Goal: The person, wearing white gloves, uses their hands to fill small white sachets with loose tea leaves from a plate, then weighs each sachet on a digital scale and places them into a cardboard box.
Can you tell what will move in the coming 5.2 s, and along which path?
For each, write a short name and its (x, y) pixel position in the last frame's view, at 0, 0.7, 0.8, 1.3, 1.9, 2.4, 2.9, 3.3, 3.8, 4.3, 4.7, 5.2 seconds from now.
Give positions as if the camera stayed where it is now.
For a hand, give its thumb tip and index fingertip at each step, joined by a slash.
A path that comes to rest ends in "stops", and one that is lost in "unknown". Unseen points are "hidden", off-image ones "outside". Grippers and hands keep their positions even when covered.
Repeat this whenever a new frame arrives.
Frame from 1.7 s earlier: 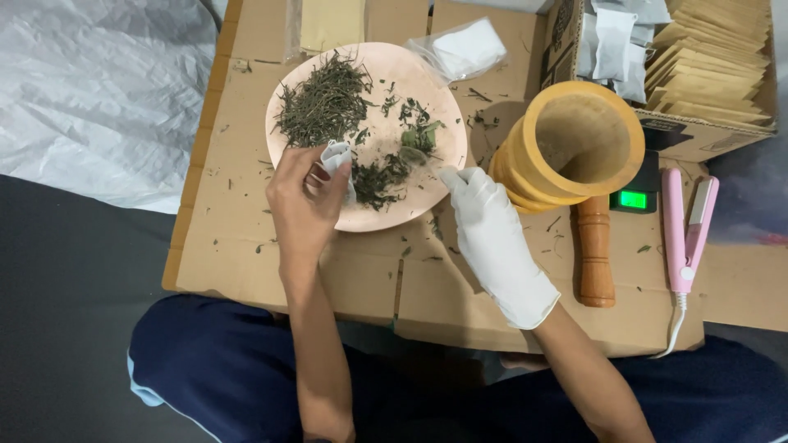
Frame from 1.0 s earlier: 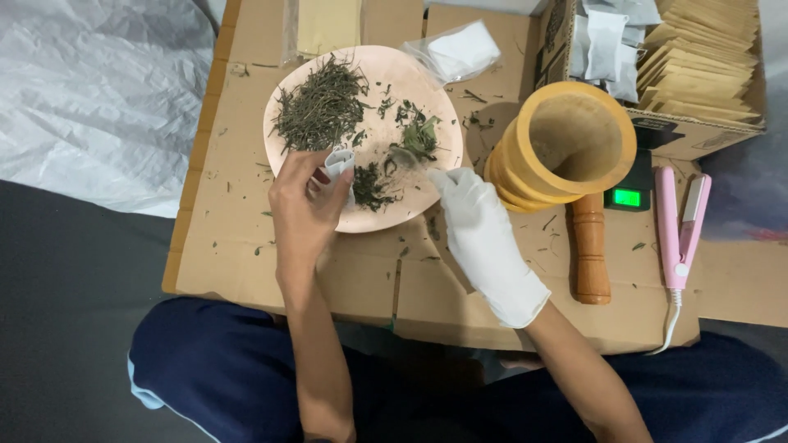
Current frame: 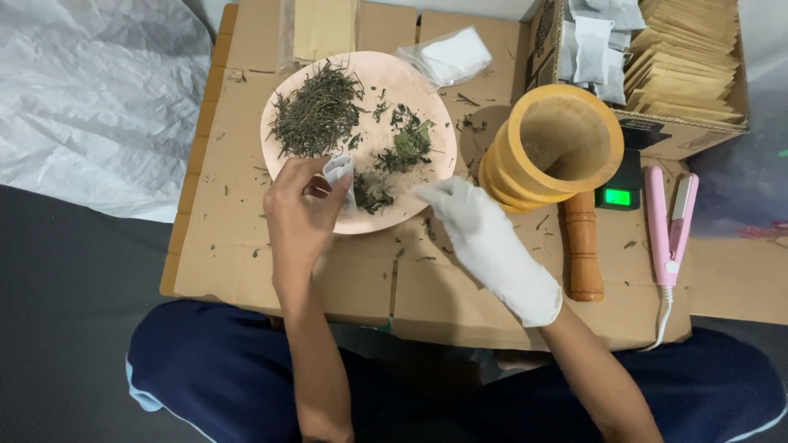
small white tea sachet: (340, 175) (354, 177) (348, 174) (340, 178) (338, 177) (359, 181) (359, 153) (368, 159) stops
clear plastic spoon: (382, 188) (387, 191) (386, 182) (387, 160) (399, 169) (391, 189) (402, 138) (402, 135) (390, 142) (399, 134) (395, 141) (388, 155)
small heap of crushed tea leaves: (372, 194) (370, 201) (368, 197) (369, 190) (373, 188) (379, 190) (391, 138) (391, 131) (381, 144) (389, 148) (388, 153) (382, 163)
left hand: (348, 178)/(334, 161) (362, 180)/(351, 163) (355, 175)/(344, 157) (352, 183)/(336, 166) (346, 183)/(331, 167) (369, 182)/(356, 169) (375, 164)/(354, 143) (387, 169)/(361, 150) (386, 170)/(361, 148) (385, 170)/(362, 147) (386, 171)/(366, 149) (386, 170)/(368, 151)
right hand: (431, 212)/(420, 197) (411, 211)/(411, 195) (427, 205)/(416, 195) (431, 202)/(410, 171) (438, 194)/(423, 184) (428, 207)/(416, 199) (442, 164)/(427, 148) (445, 170)/(426, 147) (438, 179)/(420, 157) (443, 173)/(429, 150) (447, 179)/(425, 155) (439, 185)/(417, 163)

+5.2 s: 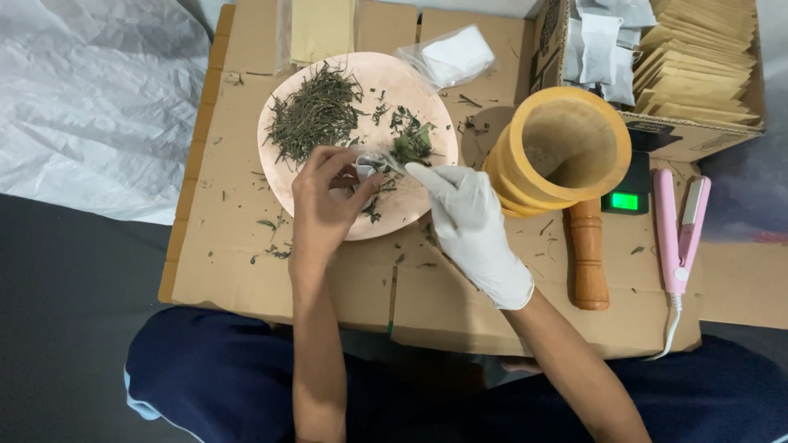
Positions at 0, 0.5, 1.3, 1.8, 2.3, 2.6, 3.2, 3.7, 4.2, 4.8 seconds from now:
small white tea sachet: (367, 169) (365, 164) (378, 181) (378, 190) (379, 194) (382, 196) (383, 198) (387, 188) (387, 183) (384, 192)
small heap of crushed tea leaves: (379, 170) (381, 186) stops
left hand: (383, 177)/(365, 157) (375, 171)/(360, 151) (384, 179)/(383, 154) (377, 170)/(394, 147) (377, 175)/(398, 158) (382, 173)/(405, 167) (381, 167)/(402, 161) (418, 222)/(410, 163) (385, 190)/(389, 165) (379, 181)/(392, 173)
right hand: (438, 191)/(416, 168) (441, 193)/(427, 172) (382, 171)/(378, 159) (388, 175)/(376, 158) (388, 188)/(385, 172) (374, 221)/(359, 187) (379, 210)/(367, 180) (391, 165)/(393, 152) (415, 161)/(386, 170) (397, 189)/(375, 192)

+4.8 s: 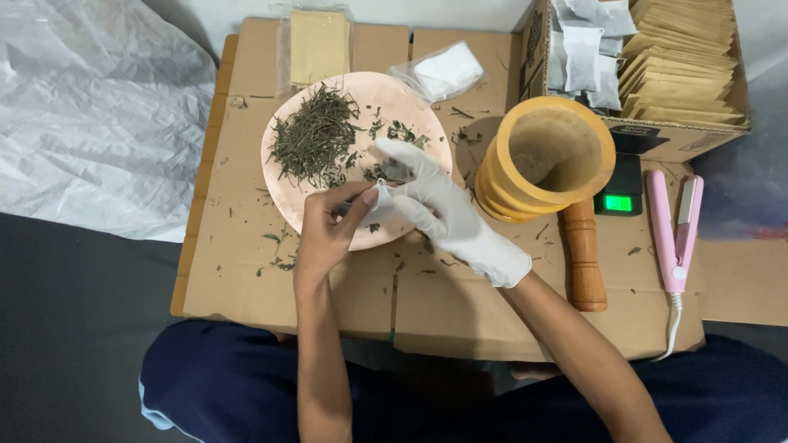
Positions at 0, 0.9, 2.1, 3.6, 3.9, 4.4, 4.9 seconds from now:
small white tea sachet: (379, 203) (368, 201) (367, 194) (342, 178) (343, 178) (342, 177) (310, 174)
clear plastic spoon: hidden hidden hidden (412, 163) (399, 177) (390, 192) (383, 178)
small heap of crushed tea leaves: hidden hidden hidden (376, 196) (373, 199) (362, 214) (356, 212)
left hand: (375, 192)/(386, 184) (366, 183)/(374, 180) (391, 206)/(374, 171) (364, 187)/(339, 166) (364, 186)/(340, 167) (360, 187)/(338, 164) (335, 177)/(308, 162)
right hand: (390, 199)/(371, 203) (379, 200)/(366, 181) (402, 196)/(380, 180) (430, 189)/(445, 196) (434, 201)/(436, 194) (413, 218)/(415, 202) (427, 182)/(422, 186)

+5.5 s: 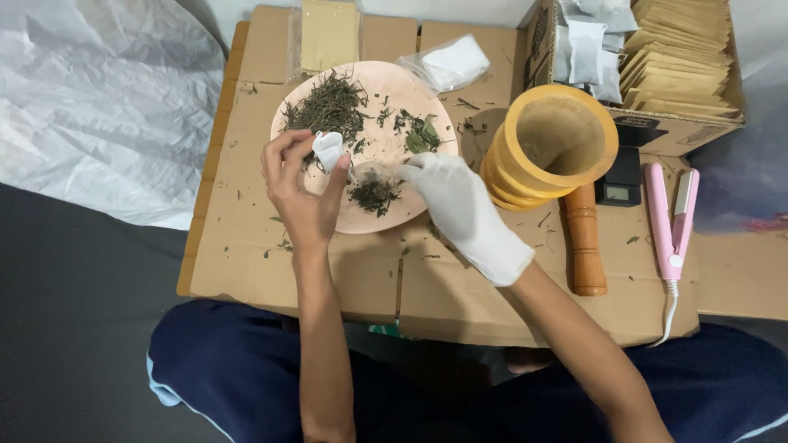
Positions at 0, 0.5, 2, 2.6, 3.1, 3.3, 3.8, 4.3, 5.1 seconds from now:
small white tea sachet: (327, 150) (357, 172) (364, 184) (347, 174) (358, 177) (361, 178) (354, 172) (344, 170) (359, 176)
clear plastic spoon: (379, 172) (390, 151) (395, 174) (406, 174) (395, 185) (392, 186) (394, 180) (391, 176) (387, 188)
left hand: (348, 152)/(325, 140) (371, 181)/(353, 161) (369, 190)/(354, 174) (358, 183)/(340, 168) (366, 187)/(352, 174) (367, 188)/(354, 175) (362, 184)/(348, 170) (353, 182)/(336, 171) (366, 185)/(353, 175)
right hand: (426, 168)/(414, 178) (431, 168)/(424, 139) (430, 180)/(417, 167) (446, 174)/(439, 169) (433, 181)/(419, 182) (427, 182)/(414, 180) (433, 172)/(419, 169) (432, 174)/(419, 167) (420, 186)/(408, 180)

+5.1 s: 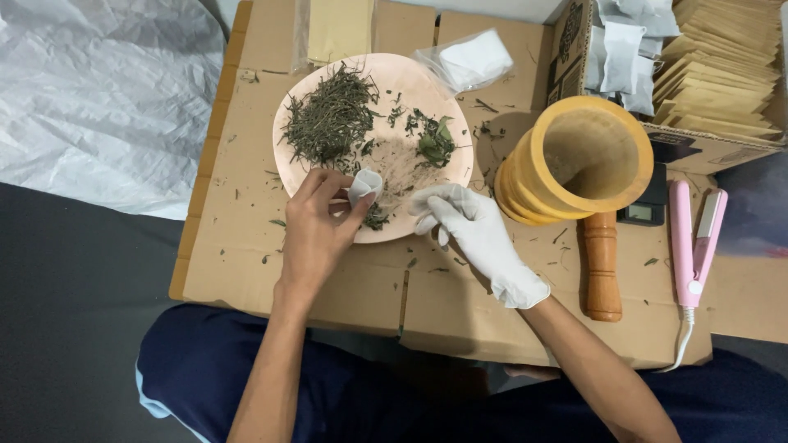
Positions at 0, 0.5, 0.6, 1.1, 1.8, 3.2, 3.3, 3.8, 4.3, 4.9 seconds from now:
small white tea sachet: (364, 187) (341, 174) (349, 175) (354, 172) (369, 179) (368, 182) (367, 182) (337, 168) (346, 172) (356, 185)
clear plastic spoon: (394, 201) (395, 192) (388, 196) (393, 192) (409, 164) (395, 197) (396, 196) (391, 221) (392, 211) (387, 209)
small heap of crushed tea leaves: (374, 215) (368, 202) (370, 206) (376, 205) (388, 147) (380, 216) (380, 216) (371, 207) stops
left hand: (372, 198)/(357, 185) (346, 187)/(333, 175) (352, 187)/(339, 175) (359, 184)/(345, 172) (383, 194)/(359, 178) (381, 194)/(361, 180) (381, 195)/(360, 180) (346, 181)/(326, 170) (357, 184)/(343, 174) (366, 192)/(354, 184)
right hand: (430, 200)/(417, 193) (436, 191)/(423, 181) (429, 195)/(417, 184) (435, 188)/(422, 178) (463, 184)/(447, 176) (435, 226)/(416, 208) (434, 225)/(418, 206) (427, 231)/(424, 234) (431, 216)/(431, 219) (424, 216)/(415, 212)

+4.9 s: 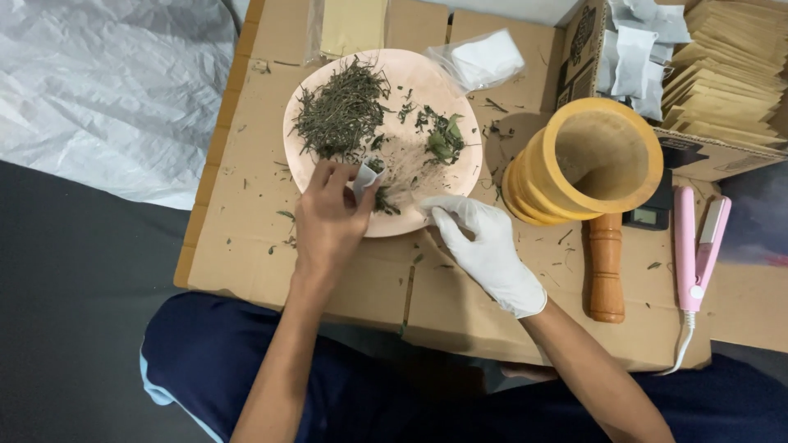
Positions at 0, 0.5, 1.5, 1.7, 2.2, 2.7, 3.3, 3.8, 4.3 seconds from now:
small white tea sachet: (367, 178) (357, 164) (366, 181) (368, 180) (359, 182) (342, 172) (369, 180) (372, 181) (374, 173)
clear plastic spoon: (398, 203) (411, 198) (398, 203) (397, 205) (398, 204) (403, 186) (414, 169) (396, 173) (405, 172)
small heap of crushed tea leaves: (384, 201) (383, 194) (379, 200) (379, 202) (380, 201) (381, 187) (393, 157) (380, 169) (376, 164)
left hand: (377, 185)/(365, 177) (363, 179)/(350, 169) (370, 189)/(359, 181) (374, 188)/(362, 180) (365, 190)/(355, 183) (350, 183)/(336, 179) (376, 193)/(363, 178) (378, 193)/(367, 177) (373, 187)/(364, 169)
right hand: (434, 211)/(425, 207) (454, 196)/(438, 192) (435, 208)/(422, 206) (434, 209)/(420, 206) (436, 209)/(425, 207) (443, 192)/(434, 183) (463, 189)/(447, 182) (436, 207)/(428, 192) (444, 201)/(431, 183)

